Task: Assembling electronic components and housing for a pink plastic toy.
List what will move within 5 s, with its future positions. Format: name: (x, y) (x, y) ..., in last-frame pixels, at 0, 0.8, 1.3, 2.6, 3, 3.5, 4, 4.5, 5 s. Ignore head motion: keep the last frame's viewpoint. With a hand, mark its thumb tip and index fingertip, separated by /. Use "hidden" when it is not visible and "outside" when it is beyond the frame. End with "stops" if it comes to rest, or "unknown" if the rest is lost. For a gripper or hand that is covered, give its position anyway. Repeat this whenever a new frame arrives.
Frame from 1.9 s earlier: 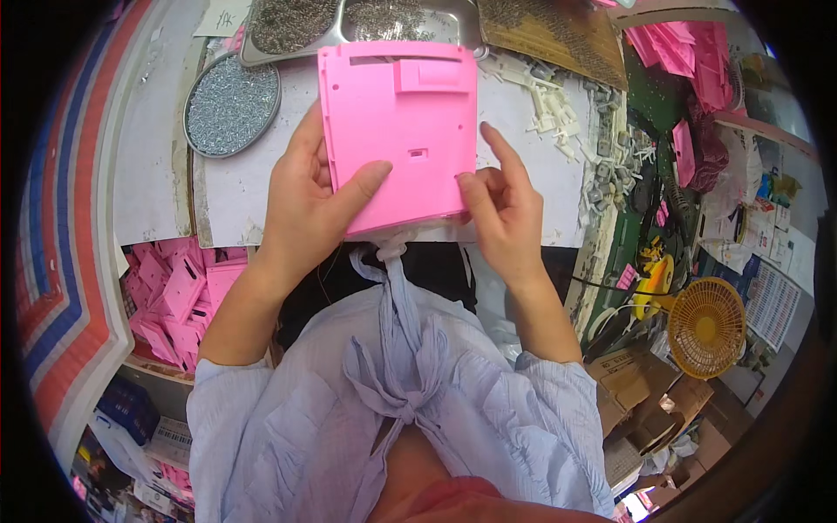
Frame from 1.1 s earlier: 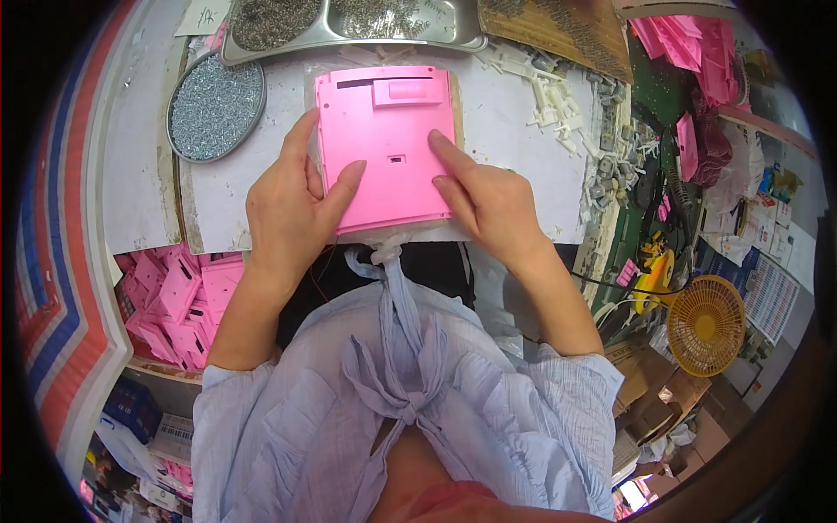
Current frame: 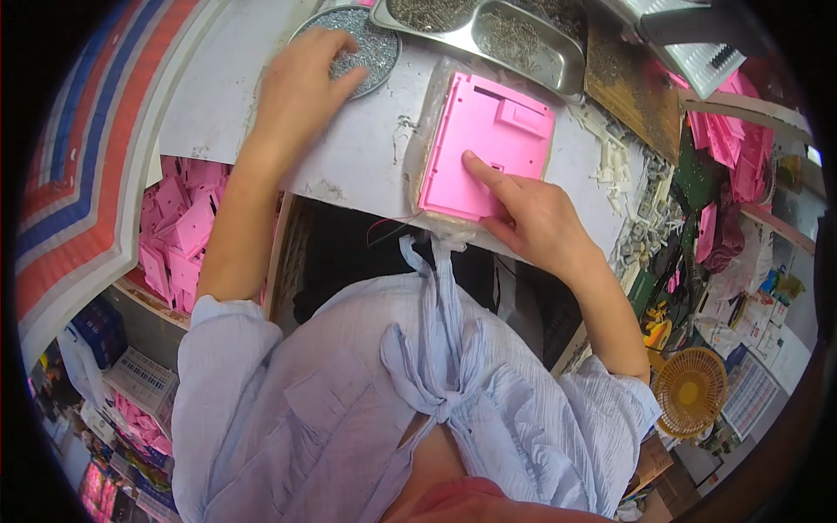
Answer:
left hand: (363, 71)/(356, 51) (366, 87)/(359, 85) (444, 103)/(433, 101) (346, 63)/(336, 58) (344, 54)/(341, 47) (355, 92)/(357, 85) (370, 112)/(372, 103) (501, 197)/(496, 190) (473, 184)/(470, 175)
right hand: (493, 222)/(470, 158) (366, 42)/(373, 39) (369, 28)/(375, 25) (544, 159)/(543, 151) (540, 163)/(540, 153) (540, 168)/(541, 158) (538, 162)/(540, 156) (528, 150)/(534, 147) (536, 167)/(542, 166)

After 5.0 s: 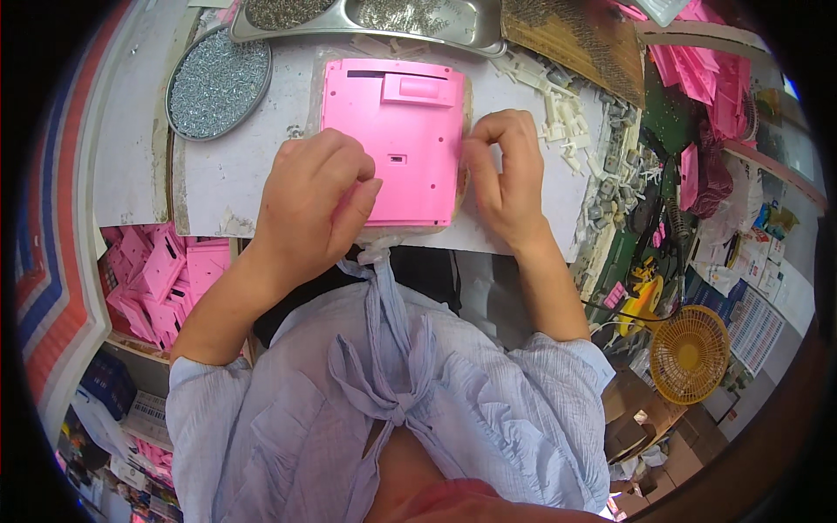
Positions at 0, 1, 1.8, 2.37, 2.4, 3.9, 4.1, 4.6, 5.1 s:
grey electric screwdriver: hidden hidden hidden hidden hidden (653, 242) (655, 246) (607, 298) (567, 321)
left hand: (375, 185)/(366, 178) (413, 197)/(424, 175) (206, 87)/(204, 87) (348, 178)/(348, 176) (373, 204)/(375, 200) (387, 190)/(391, 175) (397, 195)/(397, 186) (379, 157)/(353, 151) (388, 177)/(387, 162)
right hand: (459, 143)/(466, 141) (536, 145)/(540, 132) (513, 113)/(520, 111) (421, 171)/(423, 155) (397, 188)/(397, 171) (674, 329)/(652, 182) (665, 324)/(644, 176) (523, 323)/(558, 248) (460, 322)/(495, 263)

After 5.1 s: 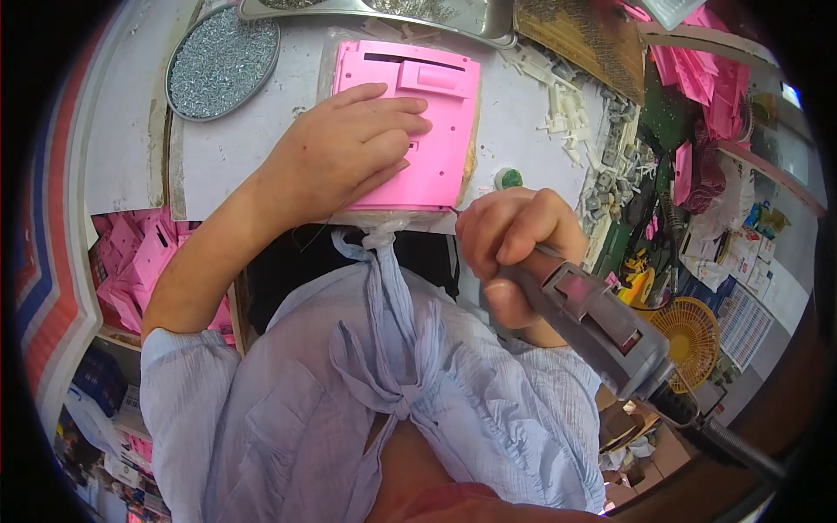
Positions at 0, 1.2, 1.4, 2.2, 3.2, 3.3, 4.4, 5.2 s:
grey electric screwdriver: (575, 306) (636, 60) (609, 32) (667, 159) outside outside (395, 15) (418, 207)
left hand: (396, 161)/(396, 147) (393, 163)/(390, 156) (393, 165)/(392, 157) (389, 149)/(391, 139) (277, 109)/(264, 119) (277, 110)/(262, 122) (328, 135)/(322, 115) (226, 61)/(211, 69)
right hand: (479, 305)/(511, 247) (540, 34)/(555, 17) (519, 18)/(537, 9) (661, 263)/(667, 120) outside outside (385, 68)/outside (283, 214)/(305, 164)

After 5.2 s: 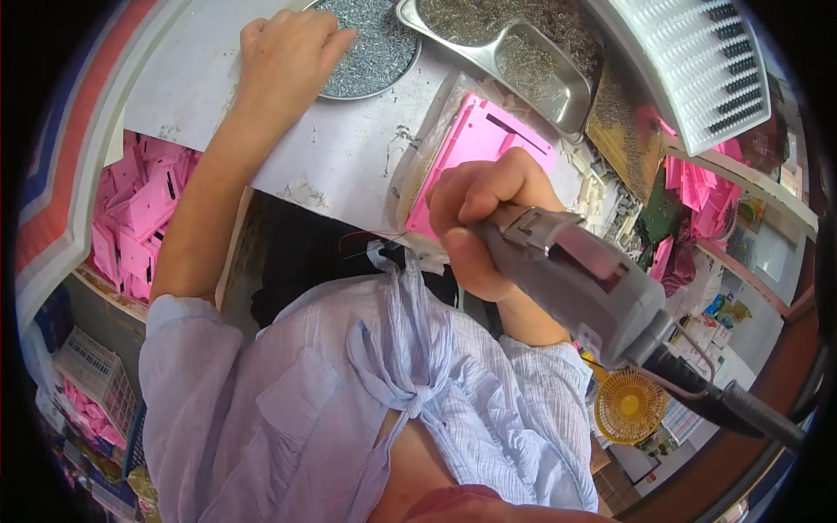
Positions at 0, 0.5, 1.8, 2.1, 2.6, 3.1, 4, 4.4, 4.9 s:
pink plastic toy housing with slotted back cover: (477, 154) (477, 154) (477, 154) (477, 154) (473, 176) (160, 236) hidden hidden hidden
grey electric screwdriver: (556, 268) (626, 298) (638, 256) (632, 231) (647, 303) (681, 287) (685, 274) (689, 268) (705, 172)
left hand: (353, 46)/(333, 45) (424, 213)/(425, 200) (479, 212)/(505, 198) (474, 211)/(504, 198) (503, 156)/(511, 129) (150, 258)/(157, 253) unknown
right hand: (433, 231)/(473, 202) (597, 335)/(605, 251) (634, 245)/(641, 226) (618, 223)/(619, 217) (643, 311)/(649, 279) (683, 307)/(687, 276) (683, 251)/(696, 226) (691, 239)/(714, 226) (404, 173)/(424, 105)

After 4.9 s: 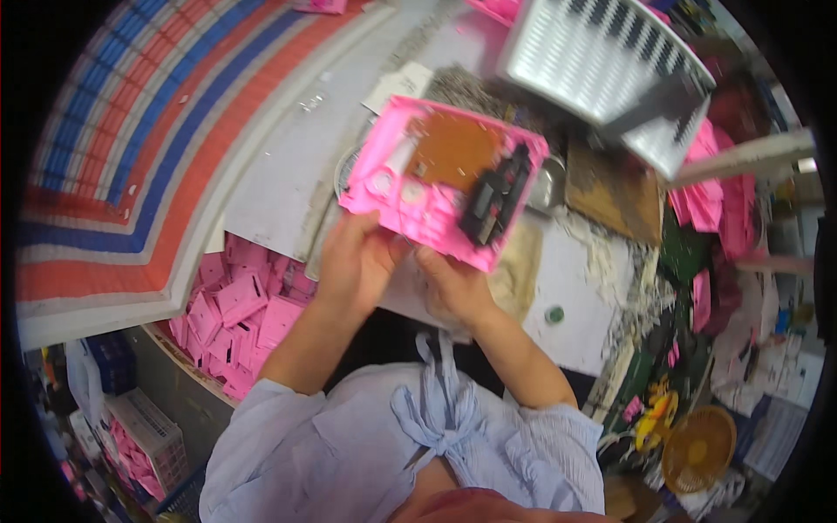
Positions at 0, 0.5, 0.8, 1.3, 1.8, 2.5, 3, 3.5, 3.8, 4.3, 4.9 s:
open pink toy housing with circuit board: (445, 177) (488, 277) (479, 265) (491, 268) stops
small round black speaker: hidden hidden hidden hidden hidden hidden hidden hidden (515, 287) (499, 304) (504, 302)
left hand: (367, 206)/(381, 181) (459, 333)/(477, 309) (447, 325)/(470, 298) (445, 314)/(469, 292) (455, 351)/(469, 341) (419, 335)/(423, 323) (428, 322)/(431, 312) (430, 321)/(433, 310) (429, 318)/(435, 308) (428, 318)/(436, 307) (467, 258)/(471, 244)
right hand: (417, 264)/(426, 218) (527, 270)/(520, 263) (521, 255)/(527, 254) (561, 289)/(563, 284) (485, 333)/(493, 297) (440, 321)/(447, 308) (674, 120)/(678, 109) (691, 103)/(697, 95) (528, 294)/(529, 280) (504, 314)/(505, 302) (591, 283)/(593, 271)

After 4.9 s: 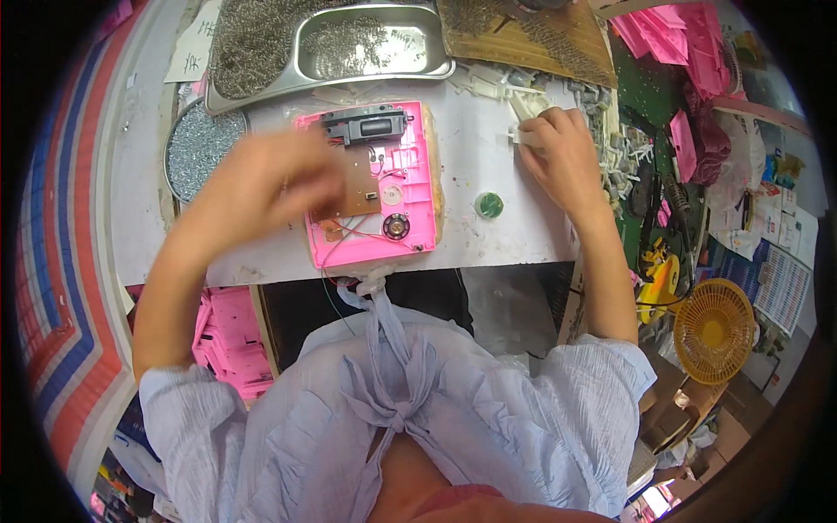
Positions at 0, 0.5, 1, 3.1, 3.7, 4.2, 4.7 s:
white plastic latch with pin: (526, 136) (519, 180) (405, 240) (412, 196) stops
small grey motor: hidden hidden hidden hidden (494, 180) (551, 174) (554, 184)
left hand: (324, 190)/(322, 168) (380, 74)/(378, 66) (371, 240)/(388, 242) (370, 231)/(379, 219) (472, 181)/(470, 169) (520, 58)/(516, 52) (546, 49)/(544, 41)
right hand: (529, 145)/(527, 129) (516, 202)/(523, 170) (428, 259)/(420, 235) (523, 90)/(543, 95) (488, 195)/(500, 169) (535, 190)/(553, 153) (541, 200)/(557, 163)

